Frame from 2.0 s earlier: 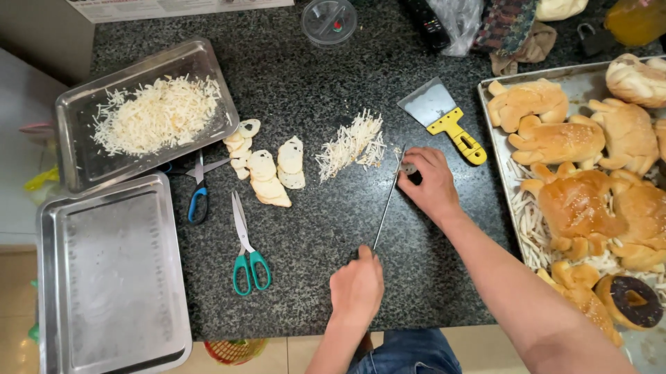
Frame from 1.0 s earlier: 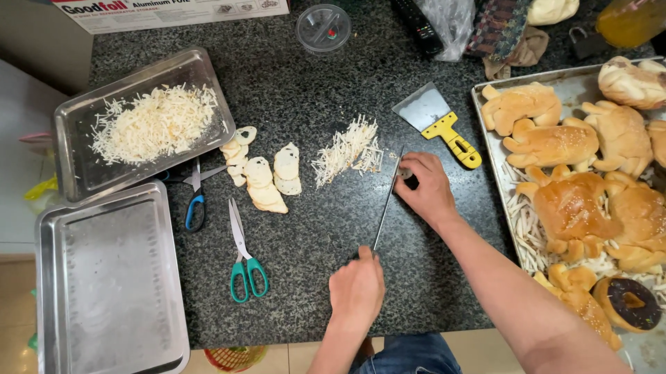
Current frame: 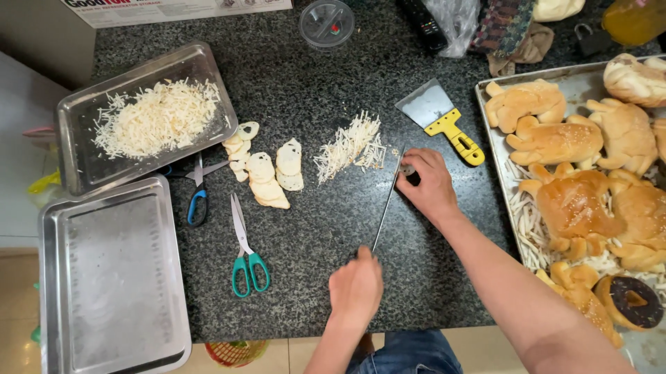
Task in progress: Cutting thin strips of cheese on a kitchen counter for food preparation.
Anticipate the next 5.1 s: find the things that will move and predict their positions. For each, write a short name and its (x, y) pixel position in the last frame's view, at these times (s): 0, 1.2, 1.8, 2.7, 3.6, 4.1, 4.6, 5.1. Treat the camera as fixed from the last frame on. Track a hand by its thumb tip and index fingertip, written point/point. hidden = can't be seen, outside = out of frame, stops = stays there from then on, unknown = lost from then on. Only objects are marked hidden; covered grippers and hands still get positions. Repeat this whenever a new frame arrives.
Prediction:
long thin kitchen knife: (384, 211) (388, 208) (389, 203) (378, 214) (384, 217) (387, 216) (370, 218) (388, 211)
left hand: (372, 262)/(363, 265) (375, 256)/(365, 261) (379, 248)/(370, 252) (368, 260)/(359, 264) (373, 266)/(363, 269) (376, 266)/(364, 270) (361, 266)/(352, 267) (377, 256)/(366, 261)

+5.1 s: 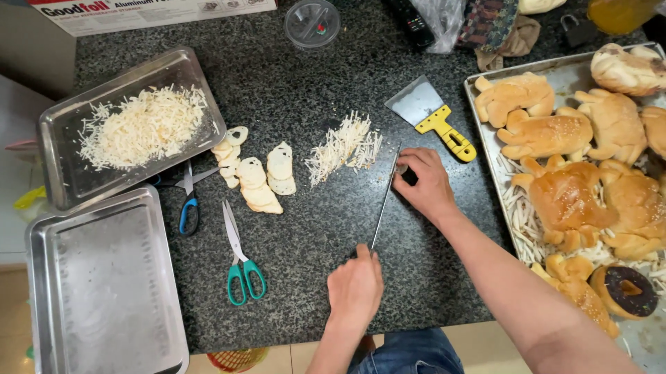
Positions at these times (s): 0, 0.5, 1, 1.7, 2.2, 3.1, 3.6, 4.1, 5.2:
long thin kitchen knife: (382, 211) (380, 216) (381, 211) (381, 207) (384, 203) (376, 229) (384, 204) (387, 198) (368, 226)
left hand: (372, 257)/(362, 262) (369, 261)/(360, 266) (372, 261)/(362, 263) (372, 257)/(362, 262) (375, 249)/(365, 249) (364, 285)/(352, 287) (374, 253)/(364, 256) (376, 245)/(367, 251) (358, 277)/(350, 284)

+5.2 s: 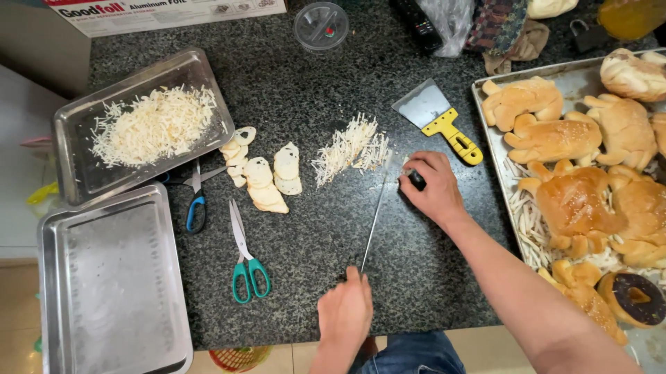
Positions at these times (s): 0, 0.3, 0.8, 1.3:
long thin kitchen knife: (373, 228) (388, 209) stops
left hand: (362, 278)/(353, 285) (377, 256)/(368, 260) stops

